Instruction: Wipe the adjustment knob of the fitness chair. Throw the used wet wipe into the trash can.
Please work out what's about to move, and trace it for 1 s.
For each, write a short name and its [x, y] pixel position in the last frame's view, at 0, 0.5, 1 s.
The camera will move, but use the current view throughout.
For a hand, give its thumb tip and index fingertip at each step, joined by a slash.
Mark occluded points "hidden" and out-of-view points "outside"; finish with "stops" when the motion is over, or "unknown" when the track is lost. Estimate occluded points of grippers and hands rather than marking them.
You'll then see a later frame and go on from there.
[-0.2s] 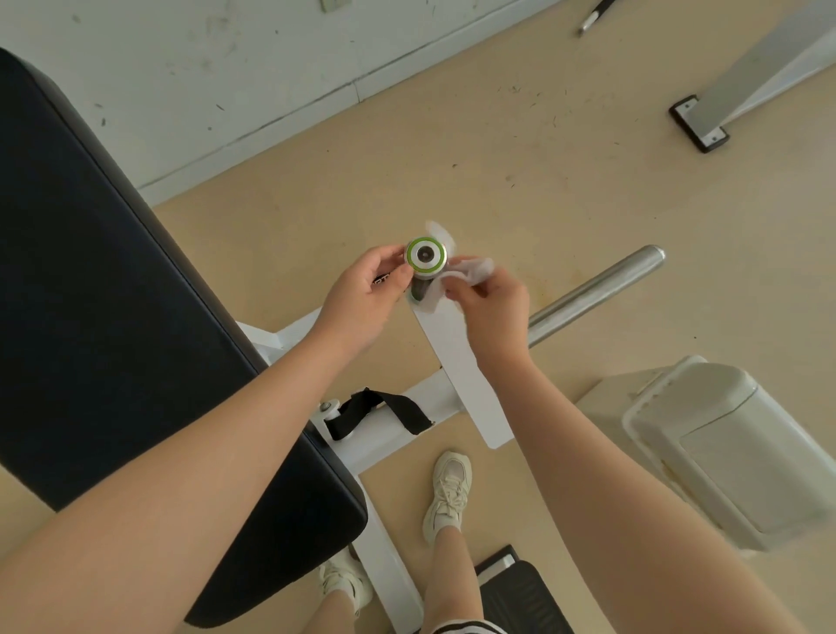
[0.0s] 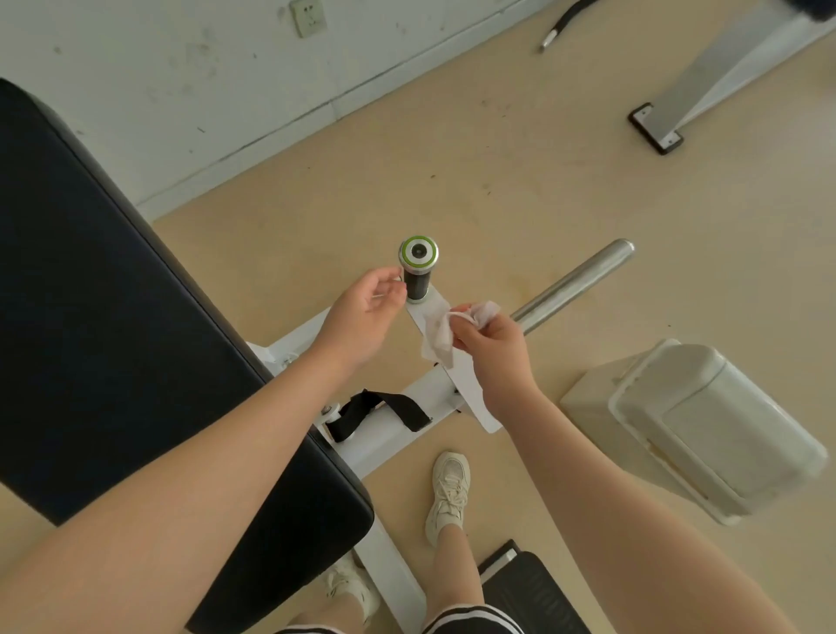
white wet wipe: [451, 329] [504, 413] [782, 430]
left hand: [405, 283]/[407, 267] [502, 389]/[504, 387] [754, 410]/[797, 425]
right hand: [453, 323]/[457, 330] [534, 394]/[522, 378] [765, 430]/[773, 418]

